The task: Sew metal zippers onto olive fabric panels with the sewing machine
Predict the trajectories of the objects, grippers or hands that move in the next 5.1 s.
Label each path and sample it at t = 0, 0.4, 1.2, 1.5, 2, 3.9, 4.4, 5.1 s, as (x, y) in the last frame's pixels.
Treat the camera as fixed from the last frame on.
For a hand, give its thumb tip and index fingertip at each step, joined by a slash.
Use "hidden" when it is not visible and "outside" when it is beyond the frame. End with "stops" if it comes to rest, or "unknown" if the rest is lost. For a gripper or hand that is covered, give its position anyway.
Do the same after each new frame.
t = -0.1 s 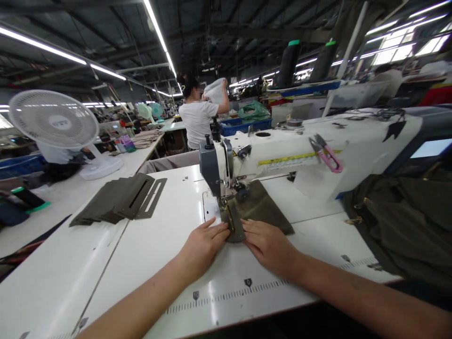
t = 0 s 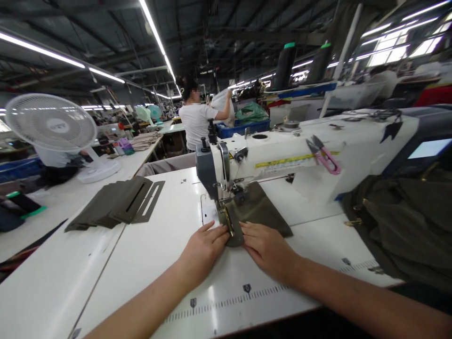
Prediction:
olive fabric panel with metal zipper: (252, 213) (249, 209) (247, 203) (239, 204) (238, 204) hidden (259, 220) (259, 220)
left hand: (222, 243)/(232, 238) (222, 233)/(229, 231) (219, 220)/(225, 219) (220, 220)/(223, 220) (219, 219)/(222, 219) (233, 251)/(233, 262) (296, 277)/(293, 236) (218, 219)/(223, 218)
right hand: (241, 241)/(229, 240) (240, 231)/(232, 237) (235, 214)/(229, 223) (237, 214)/(233, 222) (236, 211)/(232, 218) unknown

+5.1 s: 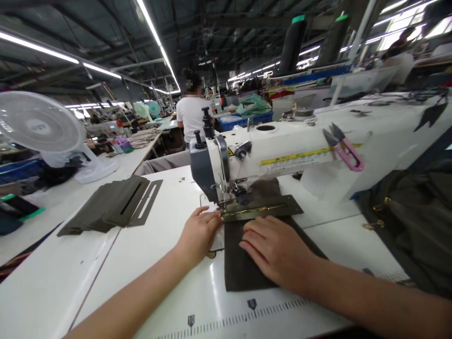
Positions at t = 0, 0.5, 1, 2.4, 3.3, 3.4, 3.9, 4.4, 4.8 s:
olive fabric panel with metal zipper: (265, 224) (263, 222) (263, 227) (259, 226) (244, 267) (246, 272) (240, 275) (243, 268) (249, 275)
left hand: (218, 223)/(224, 222) (220, 223)/(224, 222) (222, 223)/(226, 222) (219, 218)/(221, 221) (227, 244)/(236, 238) (231, 243)/(237, 235) (229, 240)/(236, 227) (230, 229)/(234, 223) (236, 245)/(245, 238)
right hand: (245, 232)/(247, 235) (232, 234)/(231, 230) (235, 225)/(229, 213) (235, 214)/(232, 210) (262, 249)/(262, 269) (262, 235)/(263, 256) (260, 246)/(269, 268) (263, 245)/(252, 252) (264, 243)/(249, 246)

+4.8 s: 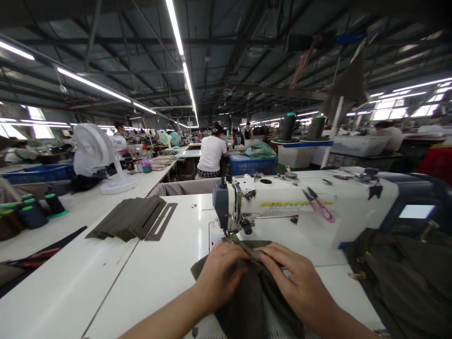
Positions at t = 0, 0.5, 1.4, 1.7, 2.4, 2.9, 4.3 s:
olive fabric panel with metal zipper: (251, 284) (255, 279) (261, 239) (262, 282) (264, 280) (264, 284) (264, 284)
left hand: (242, 264)/(249, 259) (244, 252)/(248, 250) (229, 237)/(226, 238) (233, 271)/(235, 274) (237, 289)/(244, 284) (231, 280)/(240, 281) (230, 277)/(235, 276)
right hand: (263, 257)/(253, 260) (261, 235)/(255, 244) unknown

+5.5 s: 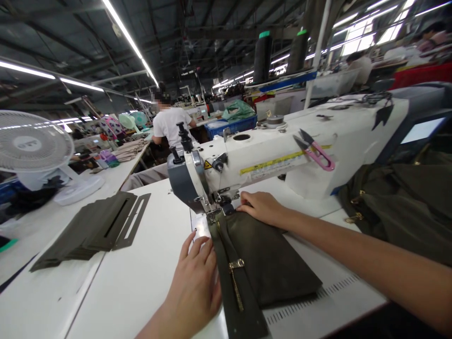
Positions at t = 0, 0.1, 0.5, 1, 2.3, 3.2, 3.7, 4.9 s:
olive fabric panel with metal zipper: (258, 262) (259, 262) (257, 261) (258, 267) (256, 261) (253, 247) (253, 238) (235, 226)
left hand: (219, 277)/(225, 258) (220, 276)/(225, 257) (219, 277)/(226, 257) (219, 277)/(226, 259) (218, 267)/(224, 245) (213, 261)/(224, 246) (214, 255)/(225, 246) (207, 254)/(219, 236)
right hand: (240, 209)/(243, 206) (240, 207)/(245, 206) (243, 200)/(249, 202) (242, 217)/(239, 219) (233, 248)/(221, 229) (241, 290)/(228, 286) (243, 282)/(227, 280) (227, 225)/(226, 228)

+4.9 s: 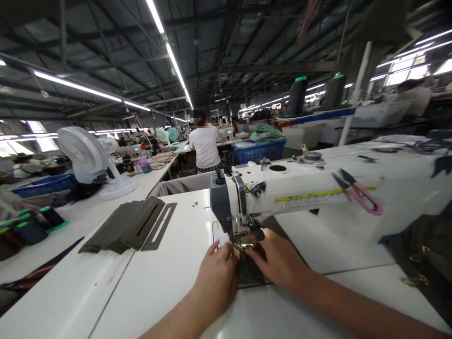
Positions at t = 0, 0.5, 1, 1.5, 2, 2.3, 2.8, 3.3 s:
olive fabric panel with metal zipper: (261, 252) (265, 252) (266, 249) (266, 242) (264, 243) (267, 238) (262, 238) (258, 235)
left hand: (230, 276)/(243, 259) (231, 279)/(245, 263) (234, 273)/(247, 267) (236, 268)/(246, 259) (236, 267)/(239, 268) (238, 256)/(241, 258) (236, 263)/(242, 265) (236, 254)/(239, 258)
right hand: (252, 249)/(251, 252) (245, 237)/(248, 242) (257, 286)/(244, 268) (253, 263)/(242, 258) (252, 271)/(243, 260) (250, 259)/(241, 251) (251, 259)/(241, 249) (249, 251)/(241, 250)

